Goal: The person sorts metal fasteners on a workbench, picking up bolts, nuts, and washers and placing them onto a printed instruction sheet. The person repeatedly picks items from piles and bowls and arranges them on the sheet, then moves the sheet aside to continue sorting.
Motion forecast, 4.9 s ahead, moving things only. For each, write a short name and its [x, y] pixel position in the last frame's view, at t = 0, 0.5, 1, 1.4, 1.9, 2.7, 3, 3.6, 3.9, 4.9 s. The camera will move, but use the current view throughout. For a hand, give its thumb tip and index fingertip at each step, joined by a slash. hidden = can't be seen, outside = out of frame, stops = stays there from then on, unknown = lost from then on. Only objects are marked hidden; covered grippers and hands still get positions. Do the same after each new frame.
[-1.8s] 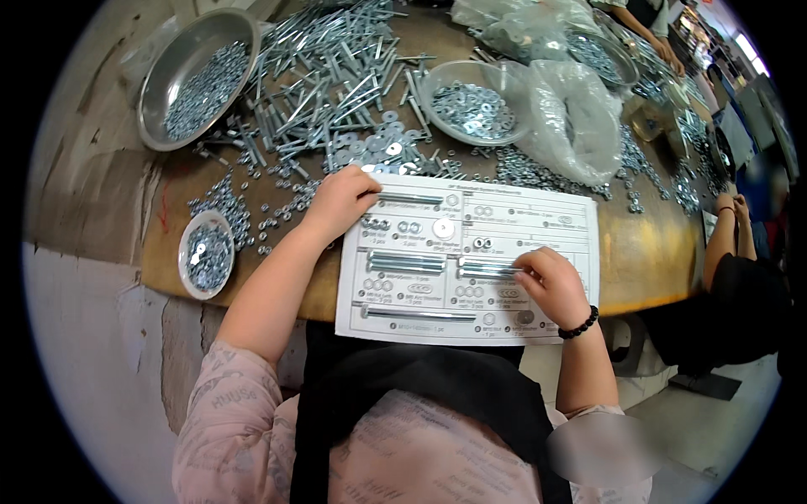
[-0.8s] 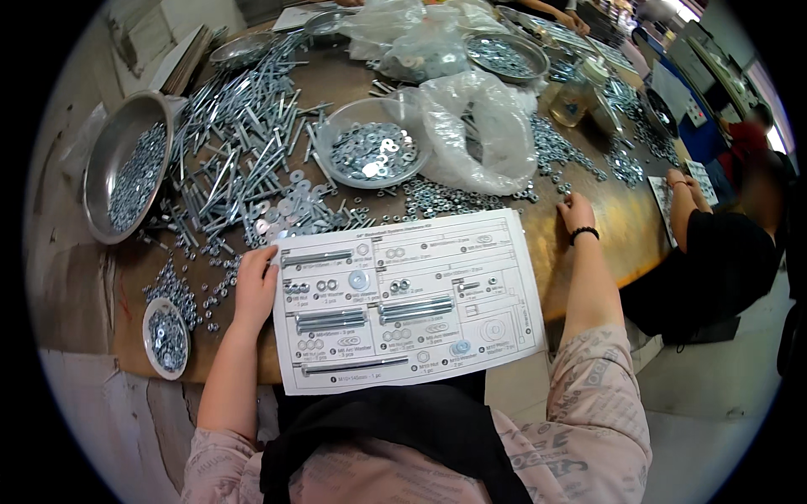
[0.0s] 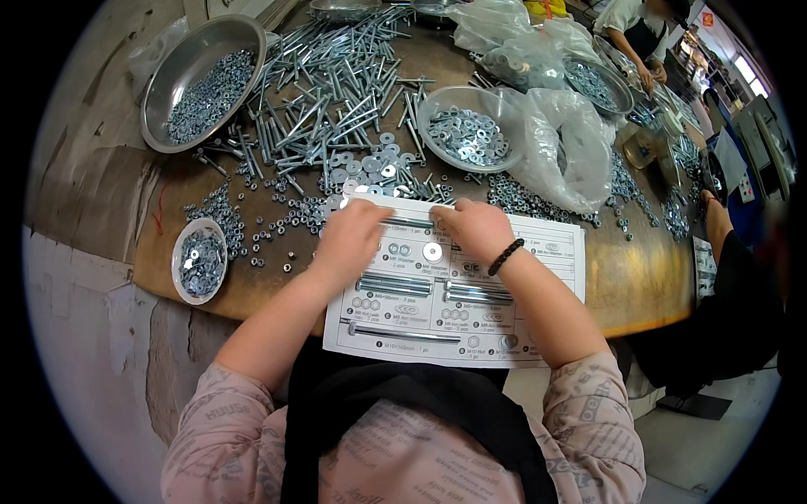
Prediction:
printed instruction sheet: [454, 282] [454, 282] [454, 282] [454, 282] [454, 282] [457, 288] [478, 292] [572, 317] [585, 315] [629, 305]
large hex nut: hidden hidden [482, 294] [473, 340] [473, 344] [500, 350] [500, 350] [500, 350] hidden hidden
left hand: [377, 230]/[387, 213] [406, 257]/[423, 247] [350, 209]/[363, 194] [348, 205]/[352, 185] [348, 204]/[353, 185] [343, 199]/[352, 180] [368, 208]/[378, 187] [511, 248]/[514, 225] [516, 265]/[526, 236] [325, 147]/[325, 140]
right hand: [447, 225]/[444, 219] [459, 225]/[453, 217] [479, 303]/[480, 285] [473, 347]/[474, 333] [474, 349]/[469, 333] [567, 355]/[576, 338] [584, 352]/[587, 337] [602, 363]/[600, 348] [620, 354]/[614, 338] [650, 353]/[643, 347]

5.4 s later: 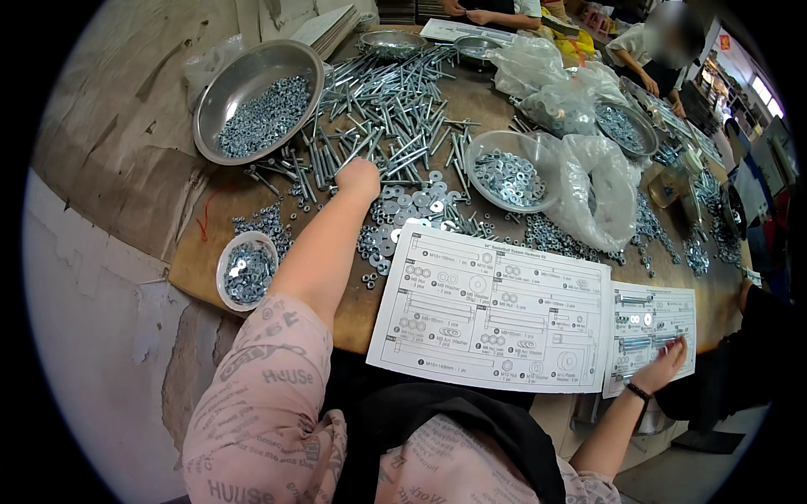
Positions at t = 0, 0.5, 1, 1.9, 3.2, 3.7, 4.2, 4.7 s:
bunch of three steel bolts: [363, 161] [382, 198] [455, 300] [437, 307] stops
bunch of three steel bolts: hidden hidden hidden hidden [406, 170] [404, 175] [519, 311] [517, 323]
left hand: [367, 185]/[365, 181] [363, 207]/[364, 203] [429, 311]/[436, 297] [417, 318]/[422, 297] [394, 177]/[388, 176] [396, 187]/[392, 185] [502, 311]/[516, 300] [495, 330]/[502, 311]
right hand: [679, 347]/[680, 337] [550, 287]/[547, 276] [478, 309]/[476, 296] [461, 327]/[466, 307] [458, 181]/[454, 178] [549, 266]/[551, 254] [513, 332]/[519, 316] [538, 335]/[542, 324]

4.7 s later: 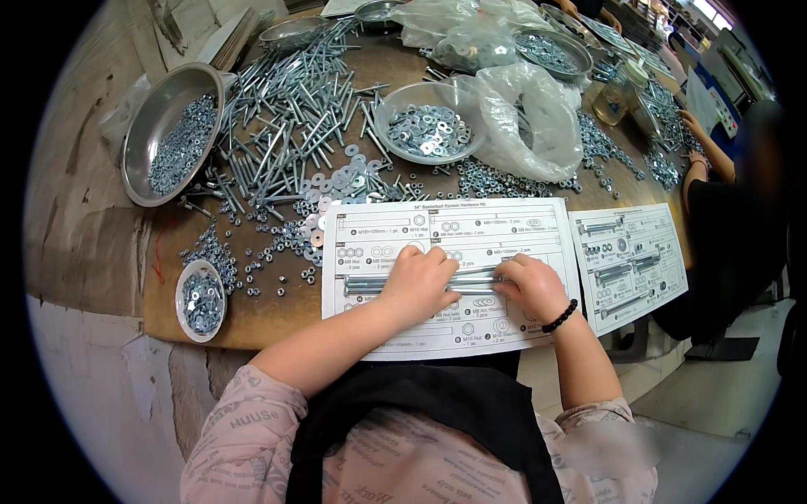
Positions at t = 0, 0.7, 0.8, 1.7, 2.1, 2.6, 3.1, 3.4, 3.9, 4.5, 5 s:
short steel bolt: hidden hidden hidden [415, 190] [450, 201] [519, 265] stops
small hex nut: hidden hidden hidden [448, 187] [541, 245] [540, 263] stops
medium flat washer: hidden hidden hidden hidden hidden hidden hidden hidden [433, 139] [495, 232] [509, 324]
left hand: [450, 293]/[453, 272] [453, 284]/[456, 263] [440, 256]/[442, 236] [400, 189]/[407, 186] [446, 209]/[448, 202] [515, 267]/[510, 263] [481, 258]/[479, 242] [371, 268]/[369, 255] [316, 287]/[312, 276] [293, 201]/[298, 194] [291, 196]/[300, 188]
right hand: [499, 288]/[501, 275] [500, 269]/[500, 256] [499, 242]/[499, 233] [452, 191]/[452, 187] [540, 249]/[540, 247] [548, 264]/[553, 259] [525, 217]/[527, 213] [450, 155]/[449, 150] [436, 145]/[440, 142] [503, 230]/[503, 225] [518, 323]/[516, 318]

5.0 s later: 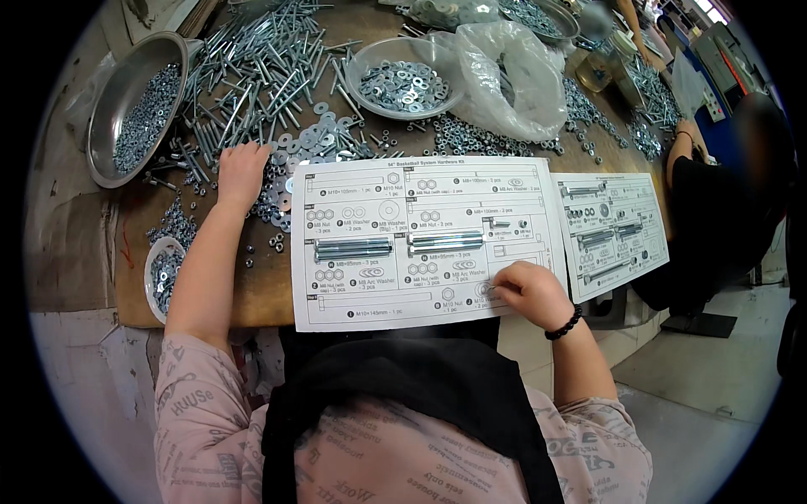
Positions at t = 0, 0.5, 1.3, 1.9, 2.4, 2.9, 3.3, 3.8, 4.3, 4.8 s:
long hex bolt: hidden hidden hidden hidden hidden hidden [231, 158] [237, 159] [391, 301] [384, 302]
steel bolt: hidden hidden [241, 121] [235, 154] [229, 152] [250, 162] [270, 171] stops
left hand: [258, 161]/[267, 152] [252, 160]/[253, 153] [241, 134]/[232, 132] [230, 170]/[220, 168] [219, 169]/[214, 172] [258, 168]/[250, 167] [245, 161]/[228, 164] [222, 197]/[218, 196] [351, 313]/[346, 299] [329, 317]/[323, 296]
right hand: [500, 288]/[498, 283] [493, 281]/[493, 272] [489, 247]/[488, 238] [491, 229]/[491, 222] [487, 228]/[488, 221] [482, 225]/[482, 220] [498, 195]/[499, 191] [510, 90]/[510, 83] [491, 97]/[497, 90] [497, 97]/[504, 95]

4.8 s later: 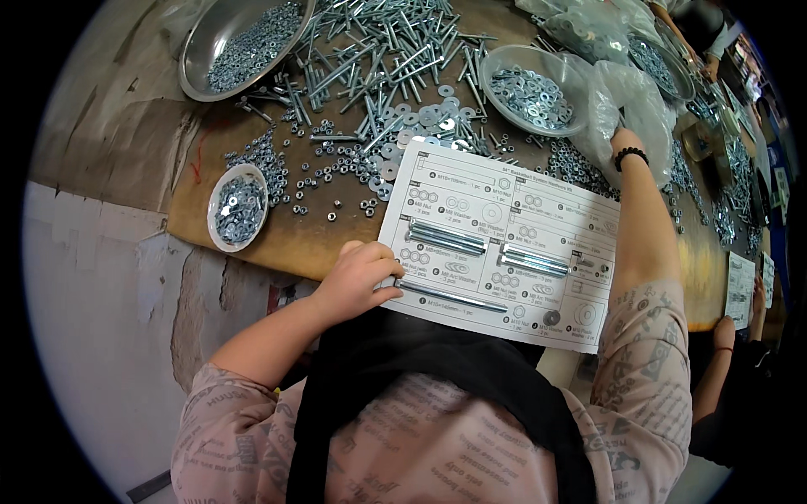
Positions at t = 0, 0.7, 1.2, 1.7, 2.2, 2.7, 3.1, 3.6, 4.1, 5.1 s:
thick medium-length hex bolt: hidden [470, 159] [457, 167] stops
bunch of three hex nuts: hidden hidden hidden hidden [337, 205] [336, 214] [333, 210] [317, 185] [309, 222] [331, 211]
pair of hex nuts: hidden hidden hidden hidden [374, 184] [360, 202] [353, 201] [363, 197] [357, 190] [361, 196]
left hand: [395, 295]/[398, 274] [401, 190]/[400, 160] [416, 168]/[419, 155] [365, 153]/[365, 136] [340, 211]/[339, 199] [343, 221]/[337, 204] [334, 213]/[332, 207] [321, 192]/[319, 180] [322, 229]/[312, 215] [334, 221]/[330, 207]
right hand: [608, 135]/[614, 135] [500, 162]/[505, 159] [502, 174]/[501, 174] [502, 173]/[502, 171] [385, 202]/[382, 200] [371, 208]/[369, 207] [360, 211]/[363, 208] [376, 213]/[373, 202] [362, 200]/[367, 192] [371, 202]/[367, 191]

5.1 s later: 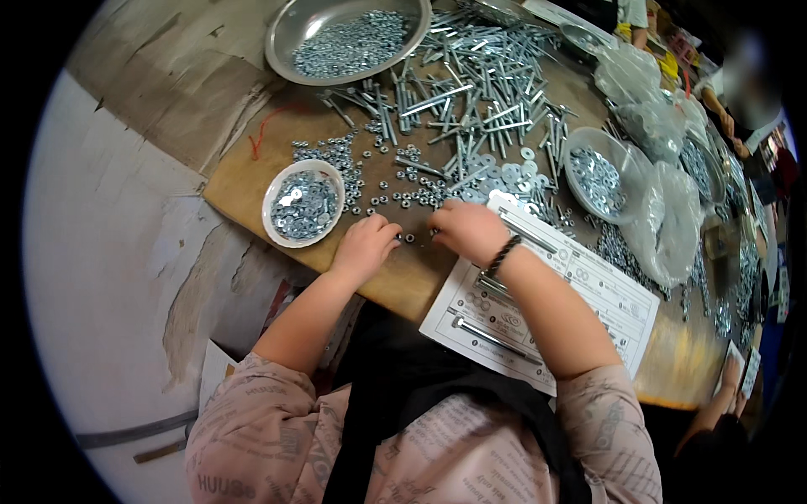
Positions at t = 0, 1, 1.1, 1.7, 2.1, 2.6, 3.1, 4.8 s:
bunch of three hex nuts: [397, 236] [495, 249] stops
pair of hex nuts: [434, 231] [574, 299] [574, 298] [574, 299] [574, 299] [574, 299] hidden hidden
pair of small washers: hidden hidden hidden hidden [310, 203] [425, 202] [526, 258] [517, 263]
left hand: [393, 245]/[394, 230] [486, 252]/[494, 240] [484, 251]/[491, 239] [390, 195]/[390, 180] [312, 208]/[311, 201] [418, 205]/[416, 198] [523, 261]/[522, 258] [476, 241]/[485, 233]
right hand: [441, 239]/[440, 227] [576, 313]/[583, 299] [578, 313]/[584, 300] [593, 309]/[599, 297] [593, 287]/[597, 276] [575, 260]/[576, 252] [557, 283]/[554, 274] [553, 279]/[555, 279]

